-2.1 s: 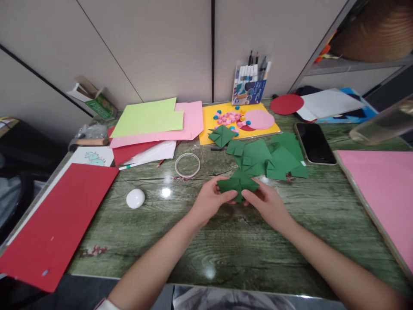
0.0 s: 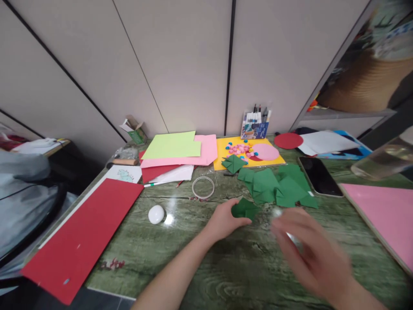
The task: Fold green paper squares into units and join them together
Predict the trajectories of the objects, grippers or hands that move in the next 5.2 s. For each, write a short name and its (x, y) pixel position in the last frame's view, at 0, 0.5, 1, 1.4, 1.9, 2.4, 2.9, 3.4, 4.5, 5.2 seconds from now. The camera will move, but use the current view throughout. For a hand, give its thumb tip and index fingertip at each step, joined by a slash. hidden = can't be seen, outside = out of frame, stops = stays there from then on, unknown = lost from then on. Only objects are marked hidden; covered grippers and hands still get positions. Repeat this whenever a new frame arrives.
green origami assembly: (245, 209) (251, 207) (251, 207) (251, 207) (251, 207) (251, 207) (251, 207) (251, 207) (259, 201) (261, 199)
white tape roll: (203, 187) (203, 186) (245, 195) (243, 195) (240, 198) (239, 200) (242, 201) (204, 181) stops
small white tape piece: hidden hidden hidden hidden hidden hidden hidden (258, 196) (264, 183) (268, 183)
left hand: (253, 224)/(245, 207) (210, 195)/(210, 193) (249, 212)/(248, 210) (250, 215)/(250, 211) (250, 215)/(251, 209) (250, 218)/(252, 214) (251, 223)/(255, 222) (216, 192)/(218, 180) (245, 213)/(252, 213) (255, 218)/(246, 209)
right hand: (276, 229)/(270, 218) (266, 204)/(259, 197) (262, 219)/(254, 197) (265, 215)/(258, 205) (266, 213)/(261, 206) (262, 214)/(260, 213) (263, 217)/(263, 220) (264, 202)/(260, 198) (257, 208)/(264, 186) (259, 213)/(267, 185)

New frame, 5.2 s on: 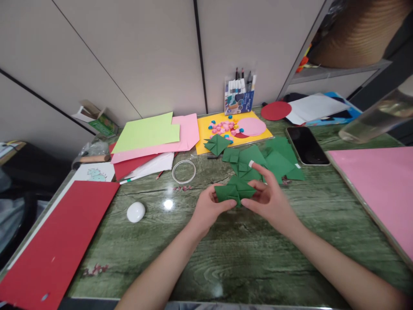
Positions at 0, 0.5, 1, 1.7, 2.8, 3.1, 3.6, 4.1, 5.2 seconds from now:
green origami assembly: (236, 190) (231, 192) (223, 188) (225, 187) (229, 186) (228, 186) (229, 186) (230, 186) (222, 190)
small white tape piece: (251, 164) (246, 167) (238, 195) (237, 195) (237, 194) (236, 195) (235, 194) (236, 194) (230, 198)
left hand: (238, 204)/(229, 195) (238, 203)/(234, 199) (233, 197)/(231, 192) (233, 196)/(231, 191) (233, 196)/(231, 192) (232, 196)/(230, 191) (233, 196)/(231, 191) (233, 195)/(230, 192) (229, 198)/(224, 196)
right hand: (242, 198)/(250, 166) (238, 201)/(246, 169) (243, 195)/(241, 199) (242, 195)/(238, 198) (242, 195)/(237, 197) (242, 195)/(237, 197) (244, 197)/(237, 196) (245, 197)/(238, 196) (238, 205)/(234, 201)

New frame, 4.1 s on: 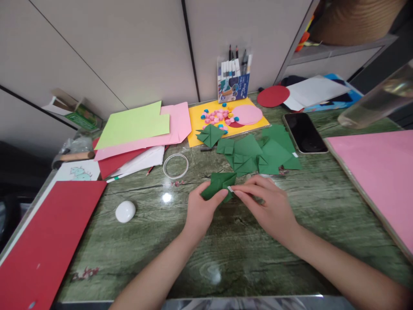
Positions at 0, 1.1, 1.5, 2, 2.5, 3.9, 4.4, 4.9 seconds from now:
green origami assembly: (219, 185) (215, 188) (214, 188) (213, 186) (218, 187) (224, 189) (226, 192) (226, 192)
small white tape piece: (230, 189) (224, 194) (223, 193) (222, 192) (227, 192) hidden hidden hidden
left hand: (227, 190)/(224, 186) (223, 193)/(217, 191) (223, 193)/(218, 189) (222, 192)/(217, 186) (226, 193)/(221, 188) (234, 198)/(229, 187) (239, 204)/(232, 196) (237, 202)/(230, 193)
right hand: (239, 192)/(232, 190) (233, 200)/(228, 196) (233, 200)/(228, 194) (239, 190)/(234, 183) (230, 193)/(235, 198) (234, 190)/(244, 199) (236, 188)/(245, 201) (233, 195)/(244, 201)

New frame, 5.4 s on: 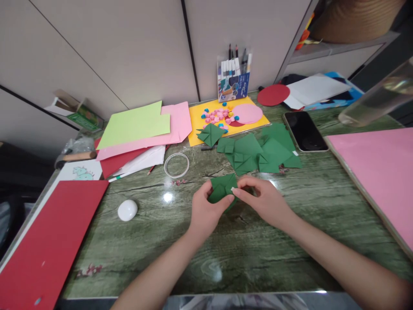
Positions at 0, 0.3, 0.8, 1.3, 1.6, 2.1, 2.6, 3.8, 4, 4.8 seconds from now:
left hand: (232, 196)/(226, 188) (232, 195)/(226, 187) (227, 191)/(223, 182) (231, 197)/(226, 192) (229, 197)/(226, 192) (229, 194)/(227, 191) (226, 196)/(226, 190) (227, 196)/(213, 169) (227, 196)/(214, 170) (226, 197)/(218, 171)

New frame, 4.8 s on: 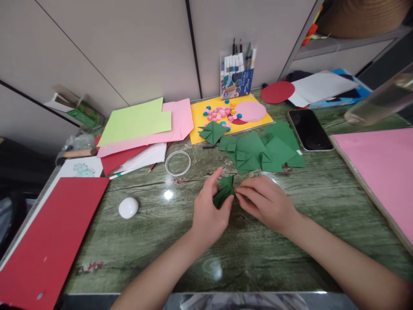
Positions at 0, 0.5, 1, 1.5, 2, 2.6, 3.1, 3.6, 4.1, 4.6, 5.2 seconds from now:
green origami assembly: (224, 189) (224, 190) (224, 189) (224, 189) (223, 188) (222, 185) (210, 181) (209, 180) (221, 186) stops
small white tape piece: hidden hidden hidden hidden (234, 189) (246, 173) hidden hidden hidden (256, 168) (256, 169)
folded green paper unit: (228, 144) (228, 144) (228, 144) (228, 144) (228, 144) (228, 144) (228, 144) (226, 146) (246, 174) (246, 178) (244, 180)
left hand: (228, 196)/(220, 170) (228, 197)/(221, 170) (229, 196)/(220, 170) (229, 197)/(220, 170) (228, 195)/(219, 169) (229, 193)/(227, 183) (218, 182)/(215, 174) (215, 181)/(215, 172) (229, 188)/(229, 180) (230, 188)/(229, 179) (227, 187)/(226, 179)
right hand: (241, 195)/(236, 192) (241, 195)/(237, 193) (242, 194)/(236, 191) (242, 195)/(235, 191) (241, 195)/(235, 191) (250, 176)/(248, 176) (259, 158)/(253, 151) (233, 141)/(235, 139) (255, 173)/(254, 172) (255, 178)/(254, 177) (252, 188)/(248, 177)

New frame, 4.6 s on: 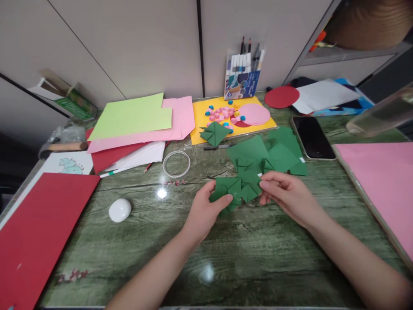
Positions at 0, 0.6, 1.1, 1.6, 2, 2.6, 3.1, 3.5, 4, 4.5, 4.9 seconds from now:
green origami assembly: (226, 192) (224, 191) (226, 196) (229, 198) (230, 199) (230, 199) (232, 201) (233, 203) stops
folded green paper unit: (250, 185) (250, 187) (248, 193) (254, 206) (253, 208) (251, 201) (249, 206) (250, 209) stops
left hand: (233, 195)/(231, 185) (230, 194)/(228, 185) (235, 196)/(233, 190) (235, 202)/(236, 194) (234, 204)/(236, 196) (233, 204)/(234, 198) (234, 208)/(233, 196) (234, 211)/(238, 200) (234, 212)/(240, 197) (234, 212)/(238, 197) (236, 217)/(239, 195)
right hand: (260, 185)/(258, 184) (257, 196)/(252, 185) (252, 202)/(243, 197) (248, 206)/(248, 207) (249, 210)/(247, 206) (250, 206)/(248, 207) (248, 208)/(248, 211) stops

